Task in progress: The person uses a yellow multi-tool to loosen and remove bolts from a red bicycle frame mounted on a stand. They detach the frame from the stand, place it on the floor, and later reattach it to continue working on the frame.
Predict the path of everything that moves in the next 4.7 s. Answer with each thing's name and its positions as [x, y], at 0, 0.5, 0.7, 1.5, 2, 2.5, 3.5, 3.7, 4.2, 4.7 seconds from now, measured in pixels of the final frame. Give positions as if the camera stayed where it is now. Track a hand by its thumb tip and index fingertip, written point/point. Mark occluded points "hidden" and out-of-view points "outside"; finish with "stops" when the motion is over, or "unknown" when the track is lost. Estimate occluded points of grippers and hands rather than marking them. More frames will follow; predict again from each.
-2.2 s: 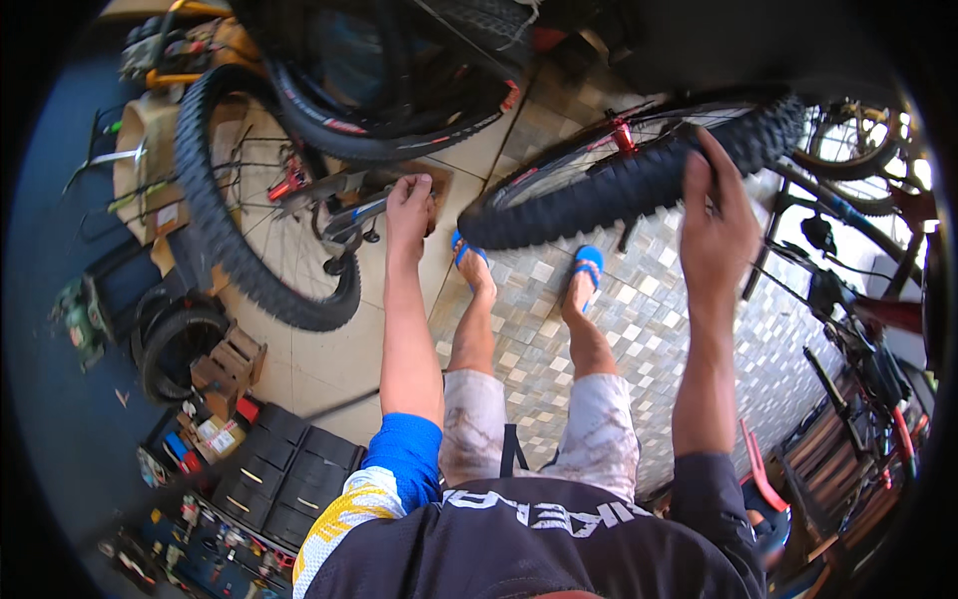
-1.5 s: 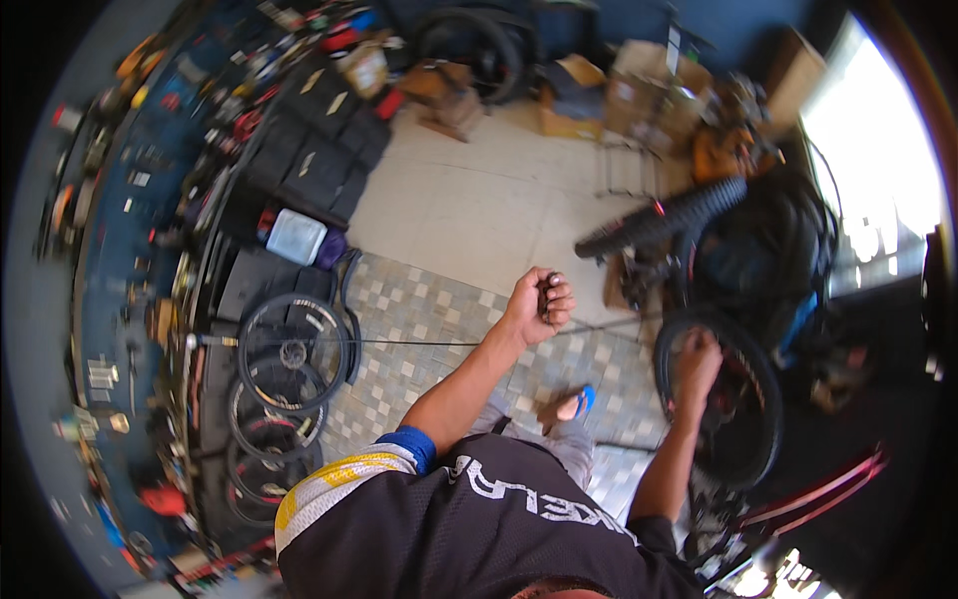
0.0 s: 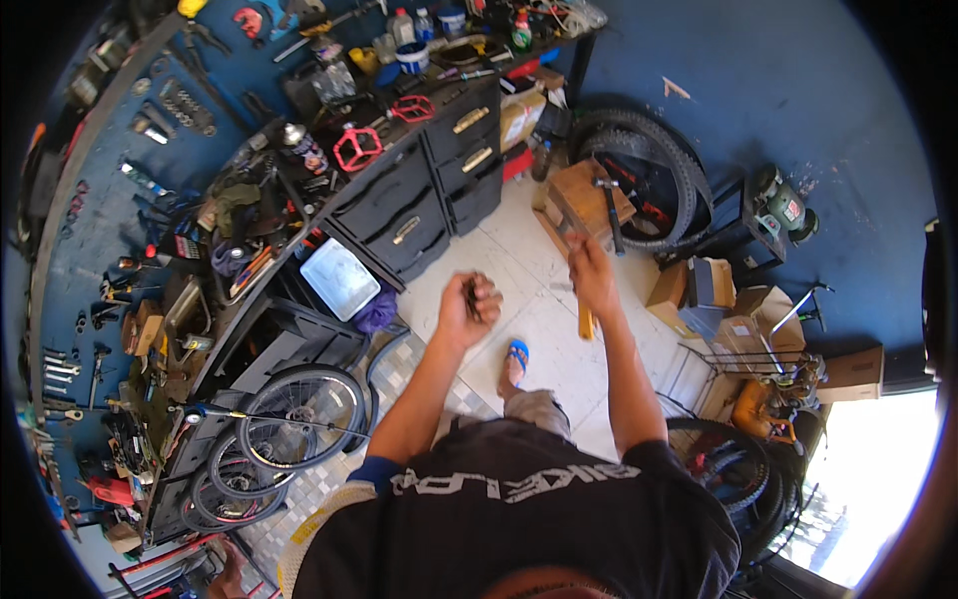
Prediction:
yellow folding multi-tool: [585, 316] [546, 181] [514, 151] [486, 69] [473, 37] [470, 50] [507, 4] [497, 10] hidden hidden
round blue lid: [388, 73] [388, 73] [388, 73] [383, 80] [402, 61] [405, 58] [447, 1] [440, 3] outside outside
blue and white grease tub: [412, 57] [412, 57] [412, 57] [412, 57] [416, 62] [412, 67] [450, 9] [445, 12] [441, 8] outside
handful of small black bolts and parts: [472, 297] [432, 158] hidden hidden hidden hidden hidden hidden hidden hidden
left hand: [471, 274]/[470, 285] [426, 140]/[430, 154] [398, 93]/[402, 106] [388, 88]/[381, 86] [380, 64]/[382, 73] [389, 71]/[386, 79] [436, 4]/[430, 12] [431, 6]/[423, 16] [382, 48]/[383, 53] [394, 86]/[396, 89]
right hand: [573, 249]/[563, 240] [514, 127]/[510, 132] [470, 119]/[472, 124] [438, 59]/[452, 52] [431, 59]/[436, 41] [423, 72]/[417, 50] [452, 14]/outside [442, 16]/outside [446, 15]/outside [444, 6]/outside

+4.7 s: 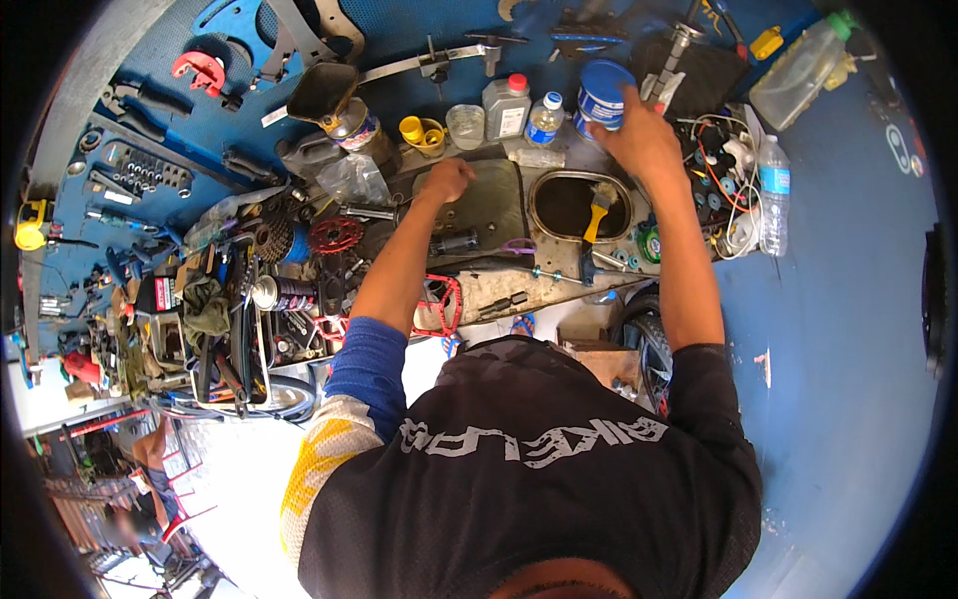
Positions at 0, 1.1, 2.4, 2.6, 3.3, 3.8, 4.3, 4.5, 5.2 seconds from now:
black cylindrical bottom bracket: [454, 243] [454, 243] [457, 241] [444, 197] [434, 176] stops
threaded rod with blue spacers: [554, 276] [554, 276] [554, 276] [554, 276] [554, 276] [537, 276] [553, 280] [532, 283] hidden
purple-handled scissors: [516, 246] [516, 246] [516, 246] [516, 246] [516, 246] [517, 260] [529, 273] [513, 261] [508, 257]
left hand: [465, 173]/[467, 174] [454, 183]/[456, 166] [456, 248]/[452, 224] [449, 214]/[437, 190] [444, 198]/[425, 172] [490, 261]/[491, 246] [502, 283]/[504, 269] [488, 277]/[487, 264] [485, 276]/[485, 266]
right hand: [593, 129]/[626, 92] [551, 234]/[574, 203] [539, 244]/[561, 222] [538, 240]/[561, 217] [568, 246]/[581, 230] [571, 284]/[562, 275] [579, 292]/[571, 279] [559, 289]/[560, 279] [710, 200]/[711, 194]

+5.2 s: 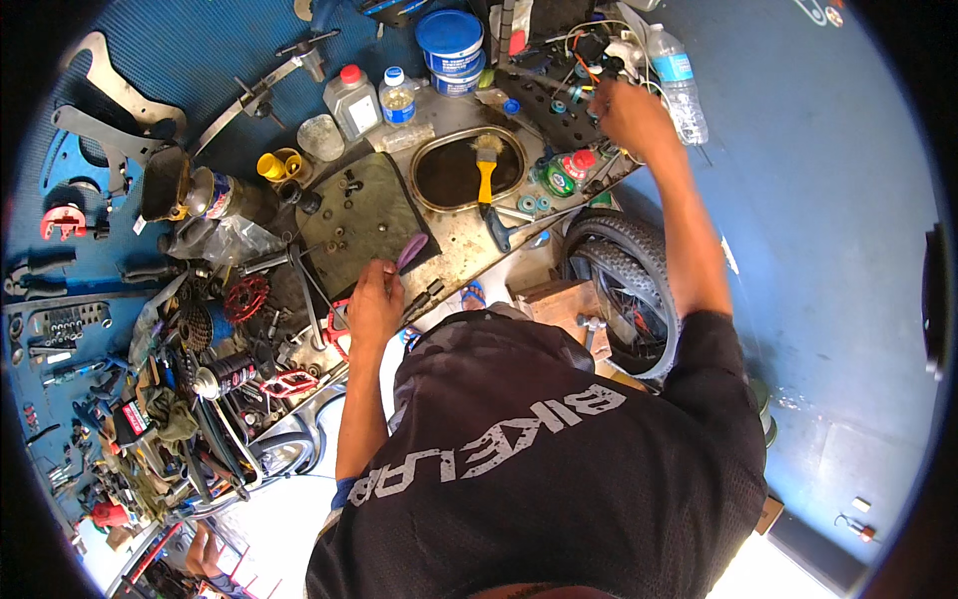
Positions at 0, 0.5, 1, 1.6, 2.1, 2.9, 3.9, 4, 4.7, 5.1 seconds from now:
yellow folding multi-tool: hidden hidden hidden hidden hidden [589, 251] hidden hidden [665, 148] [450, 215]
purple-handled scissors: [409, 252] [446, 250] hidden hidden [449, 247] stops
green bottle with red cap: [566, 172] [566, 172] [566, 172] [566, 172] [566, 172] [582, 159] [595, 161] stops
short silver metal rod: [513, 214] [513, 214] [526, 218] [625, 124] hidden hidden hidden hidden hidden hidden
small blue bearing press adapter: [525, 204] [525, 204] [525, 204] [536, 150] [545, 107] [563, 107] [563, 107] [563, 107] [563, 107] hidden
left hand: [395, 279]/[390, 269] [430, 269]/[424, 256] [510, 218]/[513, 206] [518, 219]/[528, 196] [537, 122]/[542, 98] [576, 178]/[567, 147] [522, 186]/[522, 168] [524, 183]/[523, 167] [603, 174]/[594, 112] [465, 226]/[451, 227]
right hand: [602, 113]/[602, 106] [607, 95]/[620, 95] [529, 229]/[542, 213] [629, 146]/[641, 144] [606, 180]/[607, 177] [538, 218]/[537, 214] [601, 109]/[613, 110] [603, 107]/[613, 108] [677, 77]/[671, 79] [526, 102]/[506, 84]

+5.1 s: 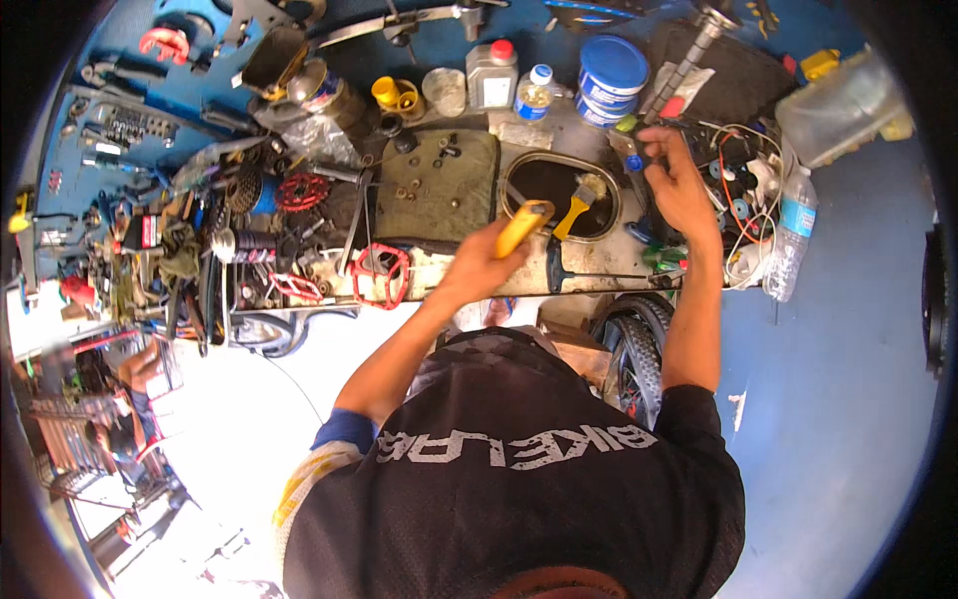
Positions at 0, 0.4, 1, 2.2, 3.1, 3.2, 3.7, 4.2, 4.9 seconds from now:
yellow folding multi-tool: [519, 229] [413, 282] [357, 347] [317, 492] [321, 536] [312, 536] [279, 557] [288, 565] outside
left hand: [527, 248]/[514, 240] [431, 295]/[431, 296] [373, 357]/[374, 353] [318, 486]/[333, 476] [343, 574]/[345, 566] [335, 572]/[337, 565] outside/[335, 596] outside outside
right hand: [646, 168]/[637, 140] [568, 136]/[520, 148] [464, 162]/[468, 147] [301, 503]/[317, 499] [321, 545]/[325, 541] [311, 543]/[315, 540] [279, 565]/[281, 561] [291, 573]/[292, 568] outside

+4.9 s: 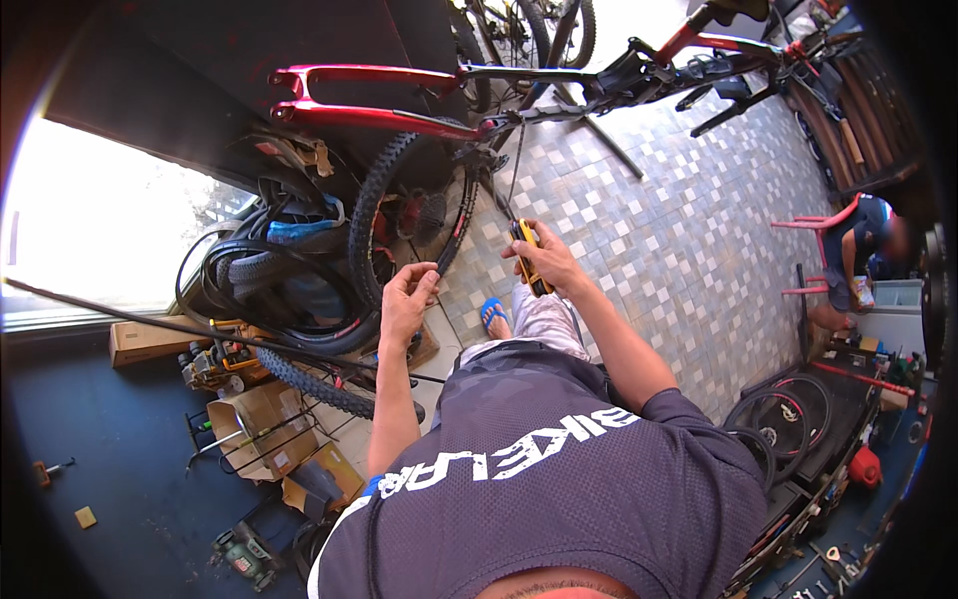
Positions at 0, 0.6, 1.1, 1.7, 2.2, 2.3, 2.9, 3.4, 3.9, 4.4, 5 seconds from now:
yellow folding multi-tool: [530, 256] [513, 194] [504, 181] [517, 190] [505, 202] [505, 204] [512, 215] [515, 201] [515, 197] [504, 200] [502, 192]
left hand: [434, 271]/[435, 268] [442, 183]/[441, 186] [468, 186]/[469, 188] [509, 203]/[508, 179] [496, 195]/[500, 173] [494, 185]/[495, 173] [488, 168]/[493, 185] [463, 172]/[457, 146] [483, 145]/[487, 124] stops
right hand: [514, 242]/[515, 225] [498, 175]/[495, 174] [496, 180]/[503, 163] [551, 162]/[517, 168] [512, 171]/[501, 181] [504, 177]/[497, 190] [497, 197]/[491, 195] [495, 186]/[495, 178] [494, 181]/[490, 174] [506, 175]/[486, 185] [498, 182]/[500, 197]

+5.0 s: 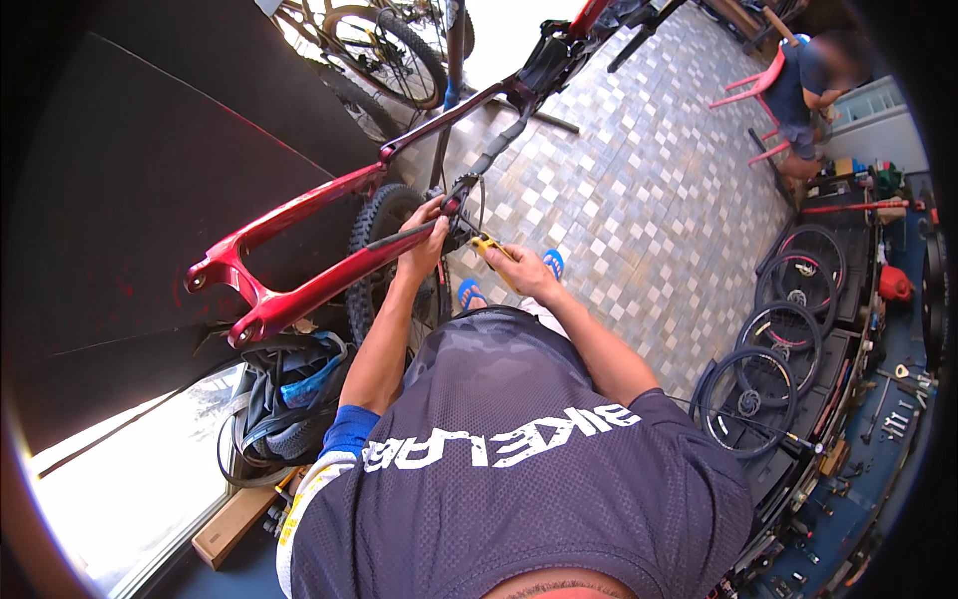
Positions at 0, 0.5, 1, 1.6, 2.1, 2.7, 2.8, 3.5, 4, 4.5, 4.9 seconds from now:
yellow folding multi-tool: [494, 255] [498, 243] [507, 246] [503, 247] [513, 249] [503, 245] [501, 247] [501, 246] [500, 248] [513, 259] [498, 247]
right hand: [488, 251]/[492, 257] [501, 259]/[504, 234] [507, 261]/[507, 238] [498, 262]/[508, 240] [509, 258]/[513, 245] [496, 260]/[509, 241] [494, 256]/[512, 232] [490, 260]/[507, 244] [487, 257]/[500, 247] [506, 236]/[497, 252] [489, 255]/[504, 235]

